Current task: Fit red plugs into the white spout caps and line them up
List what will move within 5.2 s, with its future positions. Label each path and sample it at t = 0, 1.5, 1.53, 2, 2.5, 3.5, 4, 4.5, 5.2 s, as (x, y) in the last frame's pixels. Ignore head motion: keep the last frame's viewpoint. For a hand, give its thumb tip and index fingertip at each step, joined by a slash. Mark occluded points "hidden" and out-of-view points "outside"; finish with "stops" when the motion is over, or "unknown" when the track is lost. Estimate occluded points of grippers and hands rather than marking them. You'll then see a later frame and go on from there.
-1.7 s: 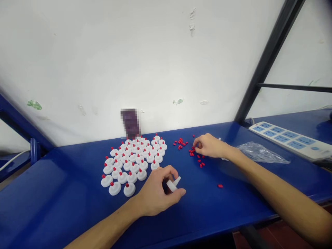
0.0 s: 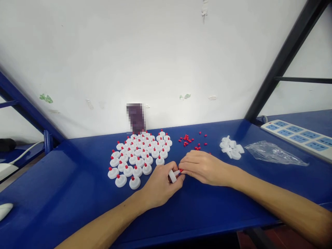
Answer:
white spout cap: (173, 176) (175, 182) (174, 181) (168, 179) (166, 186) (182, 164) (170, 161) stops
white spout cap: hidden hidden hidden hidden hidden hidden hidden (224, 146) (182, 178)
small red plug: (181, 171) hidden hidden (176, 176) (173, 184) (171, 163) (170, 156) stops
left hand: (183, 176)/(176, 181) (184, 175)/(177, 180) (184, 175)/(176, 179) (163, 162)/(167, 181) (159, 171)/(164, 189) (176, 173)/(183, 162) (190, 196)/(197, 196) (185, 185)/(194, 178) (181, 184)/(175, 187)
right hand: (184, 172)/(180, 172) (177, 170)/(188, 182) (177, 169)/(187, 181) (177, 178)/(180, 184) (173, 184)/(180, 196) (187, 160)/(199, 164) (203, 141)/(208, 143) (231, 150)/(227, 150) (188, 150)/(187, 144)

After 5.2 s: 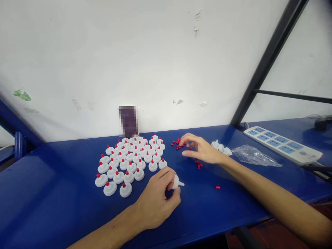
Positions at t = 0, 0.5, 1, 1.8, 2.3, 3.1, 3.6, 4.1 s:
white spout cap: (176, 183) (180, 188) (171, 178) (167, 182) (161, 187) (178, 152) (166, 157) (166, 157)
small red plug: hidden (178, 147) (177, 158) (174, 175) (168, 184) (178, 146) (165, 152) (165, 152)
left hand: (176, 189)/(169, 192) (183, 192)/(186, 181) (180, 181)/(171, 180) (171, 185)/(170, 187) (156, 171)/(163, 187) (169, 174)/(173, 173) (180, 194)/(181, 202) (183, 195)/(182, 204)
right hand: (182, 154)/(181, 148) (180, 148)/(176, 147) (182, 162)/(179, 160) (176, 176)/(171, 175) (168, 183)/(173, 183) (180, 146)/(190, 146) (175, 133)/(182, 136) (217, 142)/(217, 139)

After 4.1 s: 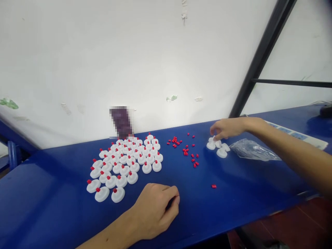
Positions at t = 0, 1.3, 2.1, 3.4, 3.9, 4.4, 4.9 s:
white spout cap: (213, 140) (161, 176) (169, 184) (168, 185) (170, 192) (171, 197) (169, 198)
small red plug: hidden hidden (196, 165) (178, 178) (179, 185) (178, 191) (176, 192)
left hand: (175, 199)/(175, 209) (170, 178)/(166, 182) (178, 190)/(172, 190) (178, 191)/(170, 194) (181, 200)/(166, 202) (179, 204)/(165, 202) (172, 195)/(166, 201)
right hand: (214, 139)/(214, 136) (177, 164)/(164, 156) (201, 167)/(201, 167) (179, 182)/(178, 183) (180, 186)/(179, 186) (179, 190)/(186, 199) (179, 193)/(183, 196)

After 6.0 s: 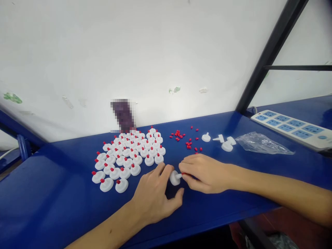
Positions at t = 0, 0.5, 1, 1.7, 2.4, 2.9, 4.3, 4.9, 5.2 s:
white spout cap: (175, 178) (175, 181) (172, 177) (164, 167) (152, 166) stops
white spout cap: (206, 138) (207, 137) (207, 137) (191, 148) (177, 179) (179, 186) (167, 193) (170, 192) (170, 189)
small red plug: (184, 175) (181, 174) (173, 173) (161, 167) (151, 162) stops
small red plug: hidden (198, 161) (198, 161) (198, 161) (198, 161) (198, 161) (182, 185) (179, 187) (183, 183)
left hand: (178, 188)/(174, 178) (179, 184)/(180, 178) (173, 179)/(175, 176) (167, 173)/(170, 155) (182, 182)/(182, 182) (185, 193)/(184, 184) (179, 205)/(171, 195) (182, 201)/(175, 192) (178, 193)/(173, 187)
right hand: (182, 178)/(189, 182) (196, 139)/(198, 137) (206, 132)/(215, 135) (193, 146)/(202, 151) (183, 179)/(187, 176) (204, 166)/(200, 163) (183, 192)/(182, 188) (182, 191)/(178, 191) (183, 189)/(181, 186)

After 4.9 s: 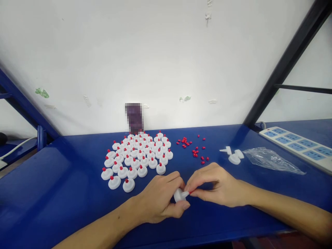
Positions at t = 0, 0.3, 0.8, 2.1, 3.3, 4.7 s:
white spout cap: (180, 195) (180, 192) (180, 193) (165, 193) (159, 186) (161, 181)
small red plug: (188, 192) (192, 188) (189, 188) hidden hidden (170, 177)
left hand: (191, 205)/(183, 197) (186, 198)/(181, 191) (180, 195)/(181, 195) (171, 190)/(168, 196) (156, 170)/(157, 189) (155, 162)/(160, 182)
right hand: (192, 195)/(188, 195) (193, 193)/(190, 190) (191, 192)/(194, 196) (172, 188)/(182, 202) (163, 190)/(173, 190) (162, 147)/(165, 158)

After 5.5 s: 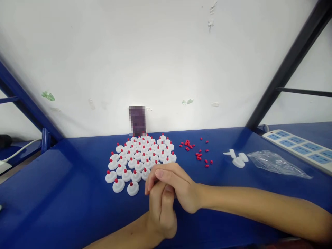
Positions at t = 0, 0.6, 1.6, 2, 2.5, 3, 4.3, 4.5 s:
white spout cap: (177, 174) (182, 169) (176, 170) stops
white spout cap: (239, 163) (239, 163) (239, 163) (237, 162) (193, 175) (182, 186) (175, 190) (172, 186)
small red plug: hidden hidden (210, 166) (210, 166) (210, 166) (210, 166) (188, 188) hidden
left hand: (165, 186)/(175, 183) (162, 172)/(167, 164) (195, 219)/(193, 217) (193, 212)/(194, 211) (189, 193)/(190, 173) (188, 189)/(189, 186) (183, 192)/(185, 192) (185, 184)/(181, 191)
right hand: (156, 173)/(150, 195) (183, 163)/(193, 171) (244, 159)/(246, 163) (243, 163)/(250, 166) (203, 175)/(208, 180) (208, 161)/(207, 160) (189, 191)/(187, 193) (186, 191)/(184, 192)

